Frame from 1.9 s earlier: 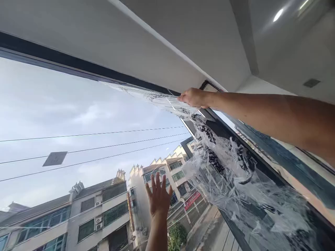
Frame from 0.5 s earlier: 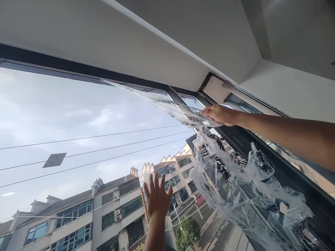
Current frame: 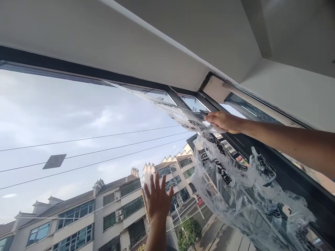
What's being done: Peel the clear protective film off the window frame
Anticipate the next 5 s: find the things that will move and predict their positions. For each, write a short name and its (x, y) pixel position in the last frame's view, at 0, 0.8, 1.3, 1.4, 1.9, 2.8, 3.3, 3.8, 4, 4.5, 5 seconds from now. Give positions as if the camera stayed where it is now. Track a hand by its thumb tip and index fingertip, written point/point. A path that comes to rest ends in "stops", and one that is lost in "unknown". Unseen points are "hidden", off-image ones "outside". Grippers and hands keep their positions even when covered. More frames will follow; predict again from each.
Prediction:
clear protective film with black print: (226, 174) (223, 179) (220, 182) (220, 183) (220, 183) (238, 166) (236, 170) (237, 172) (239, 171) (241, 174) (242, 177)
right hand: (205, 119)/(213, 121) (206, 127)/(214, 131) (204, 132)/(212, 137) (204, 134)/(212, 139) (206, 133)/(215, 139) (219, 113)/(232, 119) (222, 119)/(228, 126) (224, 122)/(236, 129) (226, 123)/(237, 130) (229, 126)/(239, 133) (233, 130)/(244, 138)

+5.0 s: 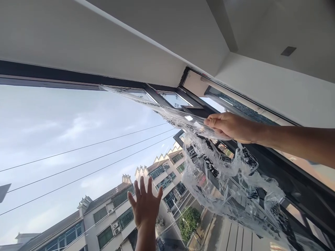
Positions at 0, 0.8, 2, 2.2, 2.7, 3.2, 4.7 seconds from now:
clear protective film with black print: (216, 166) (220, 168) (225, 166) (226, 165) (224, 168) (224, 169) (233, 167)
right hand: (204, 122)/(214, 129) (210, 128)/(221, 137) (222, 134)/(236, 144) (225, 137)/(239, 147) (226, 143)/(240, 154) (227, 147)/(243, 157) (243, 144)/(262, 156)

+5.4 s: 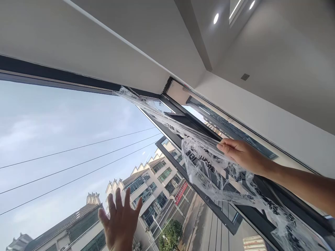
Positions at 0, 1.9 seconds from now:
clear protective film with black print: (212, 165) (332, 182)
right hand: (219, 146)/(232, 156) (317, 140)/(317, 142)

